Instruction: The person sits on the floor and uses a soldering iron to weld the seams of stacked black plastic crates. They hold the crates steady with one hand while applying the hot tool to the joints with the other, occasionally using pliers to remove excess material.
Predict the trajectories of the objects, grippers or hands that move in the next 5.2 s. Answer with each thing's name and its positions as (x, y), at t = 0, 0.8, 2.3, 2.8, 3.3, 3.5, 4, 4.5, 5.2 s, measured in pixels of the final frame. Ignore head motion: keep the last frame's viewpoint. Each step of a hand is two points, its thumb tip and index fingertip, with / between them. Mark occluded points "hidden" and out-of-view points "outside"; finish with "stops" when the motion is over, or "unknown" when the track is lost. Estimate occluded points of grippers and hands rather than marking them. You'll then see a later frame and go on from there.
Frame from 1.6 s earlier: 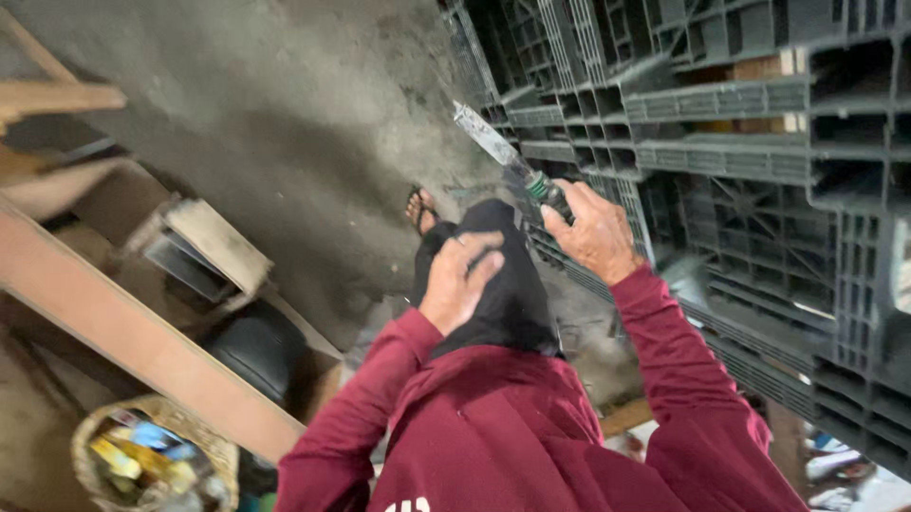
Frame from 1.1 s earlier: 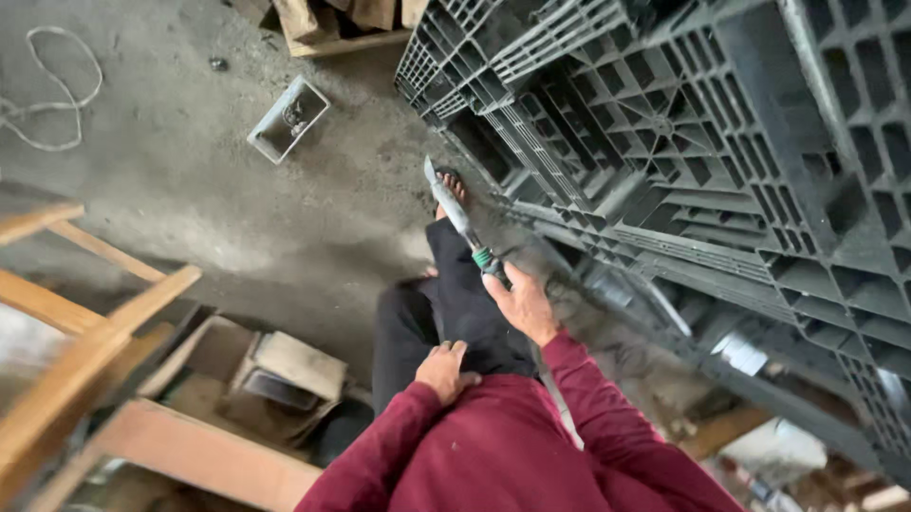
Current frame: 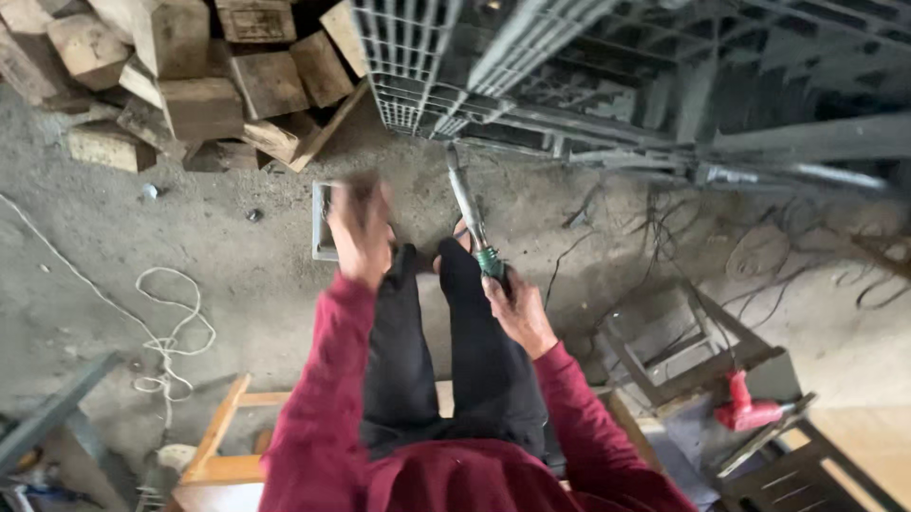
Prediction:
soldering iron with green and black handle: (474, 228) (473, 224) (460, 241) (496, 209) (506, 194) (503, 194) (490, 199) (484, 193) (489, 190)
left hand: (381, 202)/(377, 198) (305, 1)/outside unknown
right hand: (490, 285)/(492, 289) (476, 285)/(484, 280) (460, 288)/(456, 292) (497, 240)/(489, 249) (510, 229)/(498, 236) (508, 229)/(497, 237) (498, 234)/(490, 240) (493, 229)/(491, 230) (498, 229)/(492, 231)

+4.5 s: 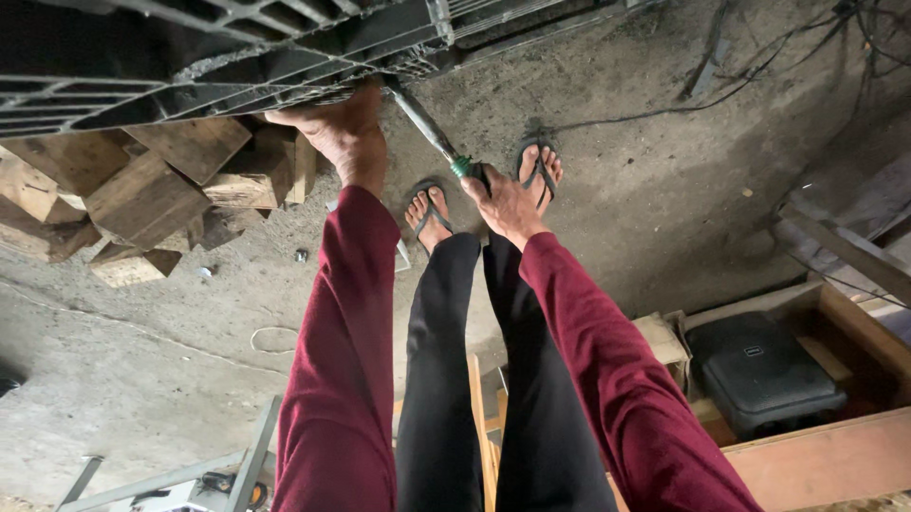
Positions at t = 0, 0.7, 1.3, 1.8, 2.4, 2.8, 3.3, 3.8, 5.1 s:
left hand: (370, 71)/(268, 77) (371, 75)/(272, 68) (373, 74)/(275, 74) (372, 79)/(280, 75) (359, 79)/(275, 79) (367, 79)/(278, 73) (364, 71)/(259, 80) (371, 82)/(288, 79) (362, 102)/(286, 106)
right hand: (467, 180)/(481, 175) (469, 178)/(479, 177) (471, 183)/(480, 199) (473, 180)/(480, 195) (470, 183)/(478, 192) (484, 198)/(470, 184) (479, 183)/(480, 172) (487, 186)/(481, 177) (474, 183)/(486, 195)

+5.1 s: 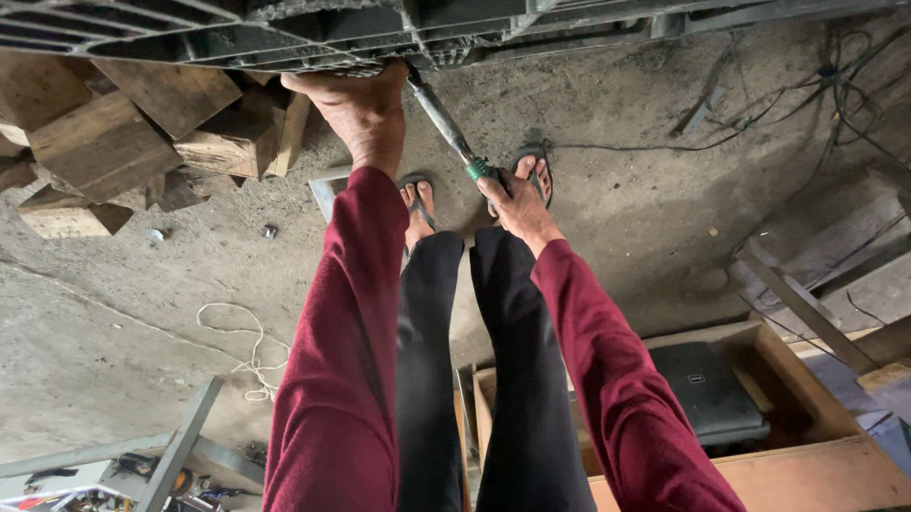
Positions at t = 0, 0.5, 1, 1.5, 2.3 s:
soldering iron with green and black handle: (460, 144) (461, 146) (461, 150) (458, 146) (437, 247)
left hand: (396, 69)/(313, 52) (397, 74)/(314, 57) (395, 72)/(297, 58) (333, 67)/(278, 70) (27, 132)/outside
right hand: (483, 179)/(489, 195) (483, 183)/(493, 194) (483, 191)/(489, 188) (499, 199)/(480, 185) (479, 324)/(487, 291)

